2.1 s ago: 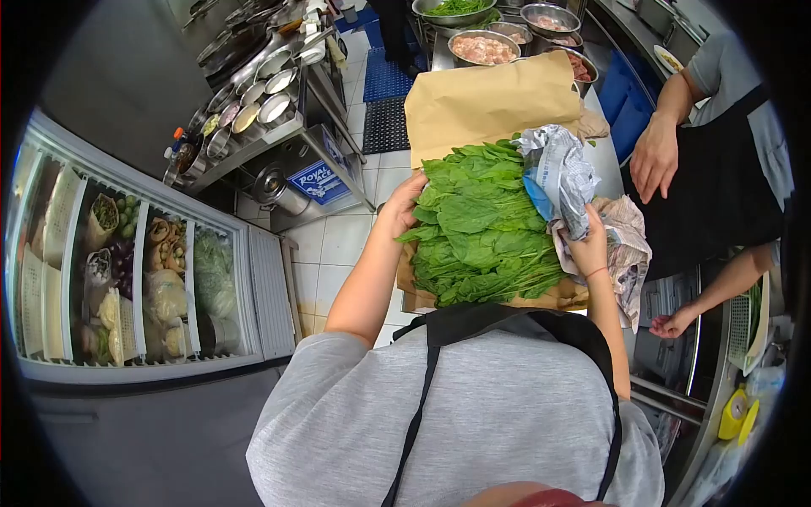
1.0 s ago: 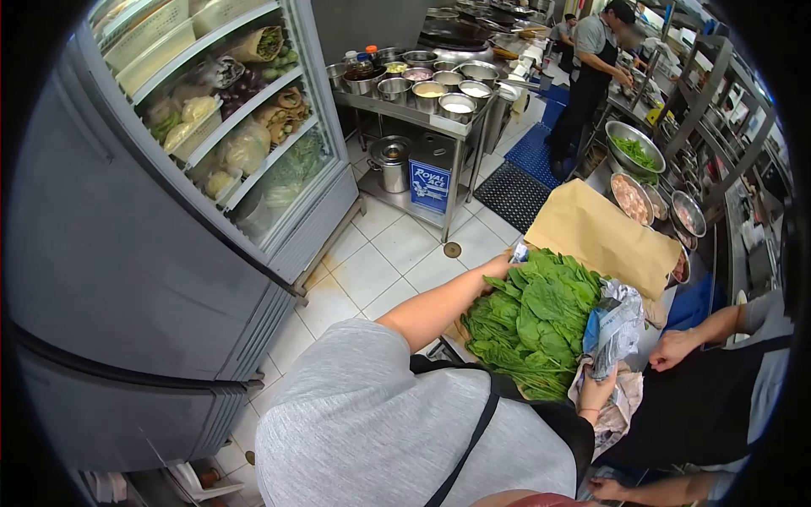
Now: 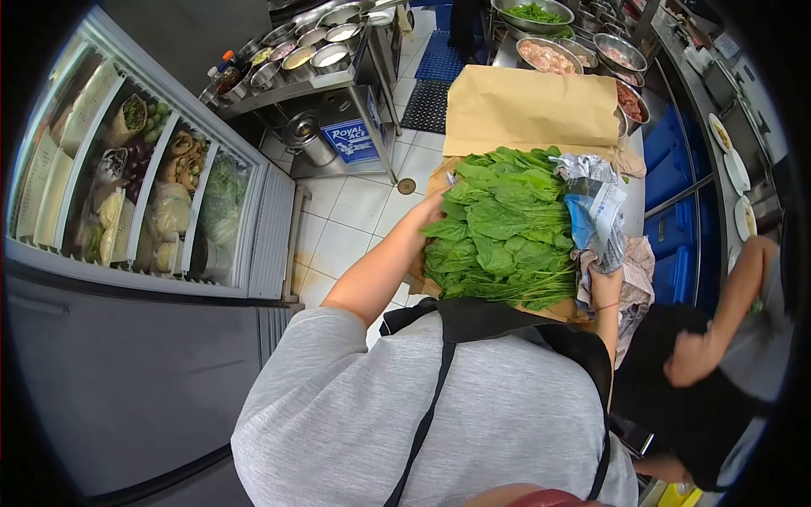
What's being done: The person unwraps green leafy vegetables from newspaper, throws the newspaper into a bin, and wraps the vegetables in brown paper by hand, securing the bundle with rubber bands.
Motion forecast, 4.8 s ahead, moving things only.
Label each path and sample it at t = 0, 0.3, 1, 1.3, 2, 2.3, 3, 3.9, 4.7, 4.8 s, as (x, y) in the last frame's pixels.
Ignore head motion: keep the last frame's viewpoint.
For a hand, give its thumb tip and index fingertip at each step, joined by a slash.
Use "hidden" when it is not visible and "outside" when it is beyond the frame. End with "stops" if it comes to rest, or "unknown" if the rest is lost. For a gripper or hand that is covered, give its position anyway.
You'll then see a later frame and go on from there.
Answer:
crumpled newspaper wad: (601, 228) (606, 226) (611, 213) (605, 203) (604, 201) (603, 200) (607, 204) (612, 219) (676, 160) (650, 156)
left hand: (466, 189)/(478, 198) (474, 186)/(483, 193) (445, 186)/(418, 160) (196, 139)/(167, 159) (134, 152)/(105, 170) (323, 114)/(298, 92) (439, 204)/(427, 171) (423, 199)/(411, 178) (609, 146)/(652, 179) (611, 139)/(647, 170)
right hand: (586, 261)/(597, 244) (590, 260)/(604, 242) (595, 247)/(602, 233) (594, 246)/(600, 232) (593, 247)/(603, 231) (594, 246)/(604, 229) (590, 249)/(595, 234) (602, 253)/(611, 233) (676, 185)/(675, 160) (634, 180)/(639, 160)

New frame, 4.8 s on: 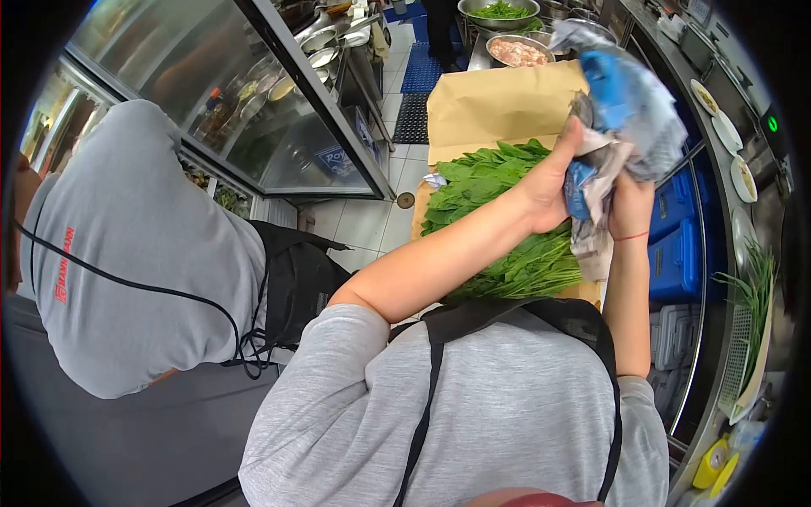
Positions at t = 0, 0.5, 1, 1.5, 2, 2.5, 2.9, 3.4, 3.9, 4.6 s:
crumpled newspaper wad: (618, 127) (602, 150) (573, 154) (578, 163) (582, 167) (587, 173) (587, 175) (611, 172) (619, 162) (450, 124)
bunch of green leafy vegetables: (501, 222) (501, 222) (501, 222) (501, 222) (501, 222) (490, 226) (490, 224) (497, 224) (529, 218) (529, 218)
torn newspaper scrap: (435, 180) (435, 180) (439, 182) (439, 182) (437, 181) hidden hidden hidden (415, 185) (415, 185)
left hand: (570, 118)/(617, 141) (541, 177)/(552, 156) (440, 195)/(427, 176) (437, 196)/(420, 181) (431, 191)/(419, 180) (458, 184)/(467, 191) (449, 207)/(459, 217) (429, 228)/(435, 215) (507, 181)/(476, 141) (408, 132)/(431, 136)
right hand: (610, 154)/(613, 134) (588, 187)/(600, 163) (570, 190)/(572, 178) (574, 190)/(573, 179) (575, 196)/(575, 182) (580, 199)/(577, 188) (587, 200)/(582, 188) (624, 196)/(604, 180) (644, 177)/(617, 149) (572, 253)/(570, 259)

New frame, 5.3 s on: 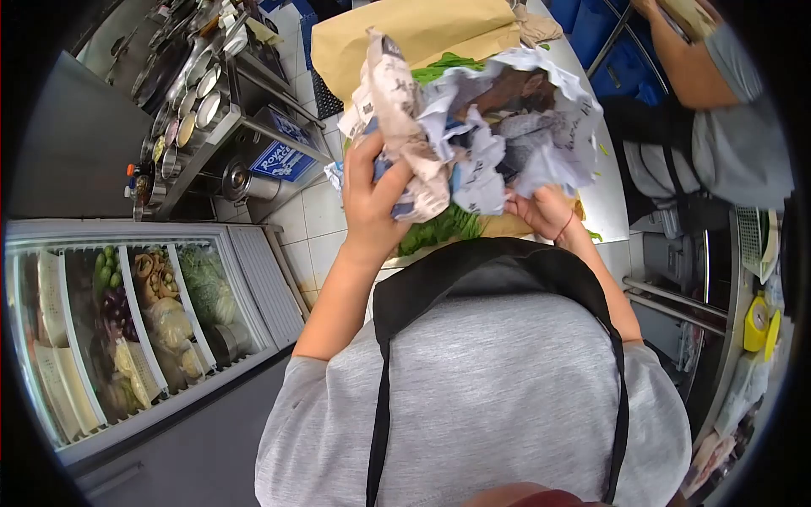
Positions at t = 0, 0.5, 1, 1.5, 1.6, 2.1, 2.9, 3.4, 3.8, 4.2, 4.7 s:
crumpled newspaper wad: (469, 127) (455, 114) (580, 88) (549, 197) (550, 198) (545, 196) (519, 129) (555, 177) (571, 93) (517, 22) (450, 18)
bunch of green leafy vegetables: (446, 222) (446, 222) (446, 222) (441, 132) (445, 132) (436, 105) (420, 101) (430, 108) (354, 219) stops
torn newspaper scrap: (335, 174) (335, 174) (335, 174) (335, 174) (335, 174) (335, 174) (335, 174) (335, 174) (342, 175) (347, 176) (353, 177)
left hand: (423, 181)/(413, 157) (420, 158)/(420, 140) (520, 197)/(537, 163) (481, 195)/(492, 182) (480, 188)/(493, 178) (451, 136)/(457, 136) (438, 165)/(436, 159) (444, 163)/(441, 158) (327, 104)/(299, 91) (324, 113)/(342, 119) (363, 173)/(364, 171)
right hand: (517, 176)/(504, 170) (525, 196)/(511, 155) (594, 103)/(580, 78) (580, 173)/(564, 158) (579, 174)/(563, 160) (569, 176)/(555, 166) (535, 119)/(517, 108) (569, 156)/(556, 140) (598, 102)/(589, 83) (547, 26)/(529, 17) (472, 16)/outside

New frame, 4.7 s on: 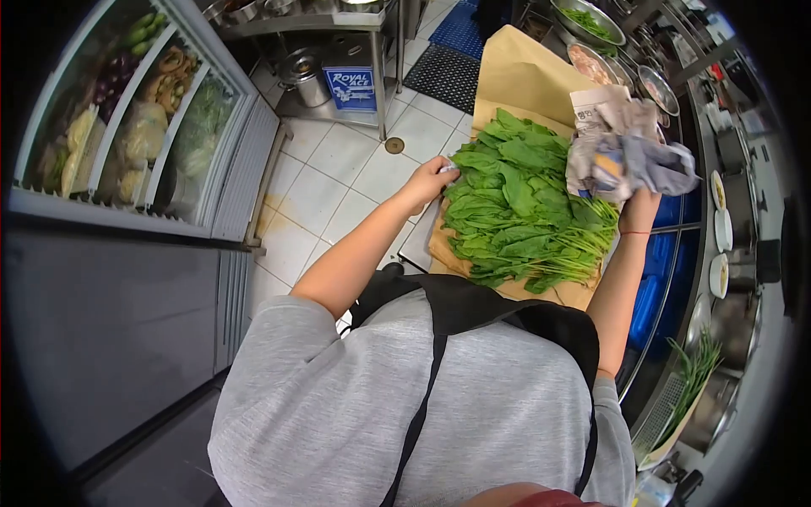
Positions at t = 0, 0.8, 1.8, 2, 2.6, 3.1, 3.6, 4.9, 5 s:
crumpled newspaper wad: (623, 150) (505, 138) (503, 142) (509, 136) (545, 124) (537, 147) (616, 268) outside outside
torn newspaper scrap: (447, 167) (438, 173) (440, 176) (442, 179) (400, 106) (474, 106) hidden hidden hidden
left hand: (458, 172)/(459, 171) (446, 183)/(448, 157) (450, 189)/(449, 176) (447, 169)/(446, 160) (388, 105)/(377, 99) (517, 144)/(523, 112) (548, 303)/(599, 201) (517, 423)/(542, 417) (517, 425)/(541, 420)
right hand: (638, 166)/(644, 150) (479, 180)/(463, 171) (473, 179)/(467, 183) (492, 173)/(484, 174) (546, 156)/(516, 137) (530, 165)/(518, 112) (643, 273)/(642, 252) outside outside

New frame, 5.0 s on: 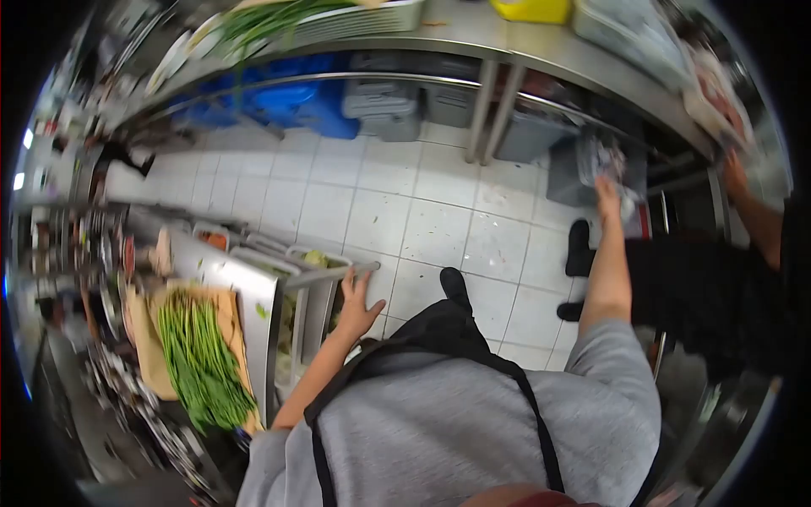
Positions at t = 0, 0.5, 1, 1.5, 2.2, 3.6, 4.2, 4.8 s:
bunch of green leafy vegetables: (203, 361) (203, 361) (214, 363) (209, 358) (205, 340) (205, 328) (208, 333) (204, 339)
left hand: (380, 301)/(365, 268) (212, 422)/(203, 417) (208, 449)/(206, 447) (205, 434)/(204, 432) (194, 401)/(193, 400) (200, 386)/(197, 382) (200, 389)/(193, 388) (189, 407)/(181, 404)
right hand: (592, 179)/(597, 174) (254, 300)/(253, 296) (181, 427)/(177, 418) (184, 422)/(180, 422) (166, 411)/(162, 414) (153, 404)/(146, 406) (164, 408)/(159, 410) (182, 416)/(178, 407)

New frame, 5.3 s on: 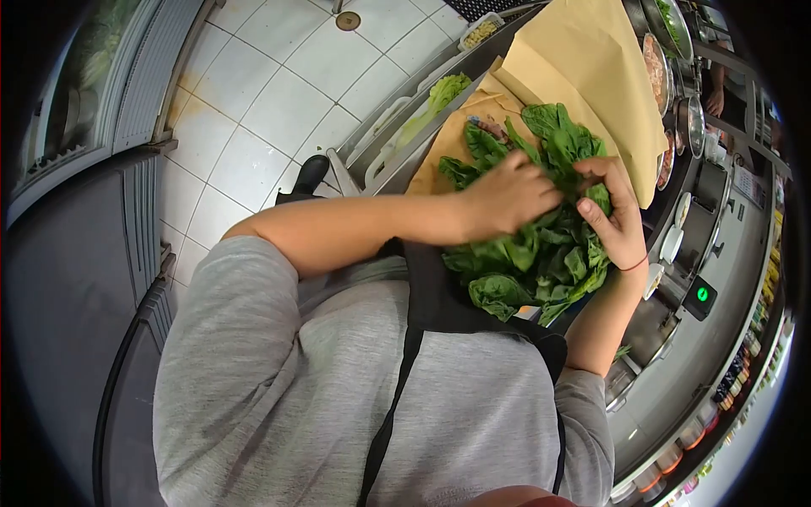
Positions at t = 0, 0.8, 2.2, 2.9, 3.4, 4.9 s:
bunch of green leafy vegetables: (535, 218) (538, 223) (543, 247) (536, 253) (537, 253) (533, 245)
torn newspaper scrap: (489, 129) (489, 129) (489, 129) (488, 178) (506, 187) (552, 178)
left hand: (524, 209)/(555, 190) (522, 194)/(533, 187) (497, 240)/(524, 219) (509, 278)/(516, 268) (514, 285)/(523, 278) (547, 325)/(583, 286)
right hand: (574, 204)/(582, 179) (572, 219)/(575, 192) (573, 204)/(559, 201) (516, 213)/(499, 194) (524, 226)/(516, 205) (560, 192)/(566, 171)

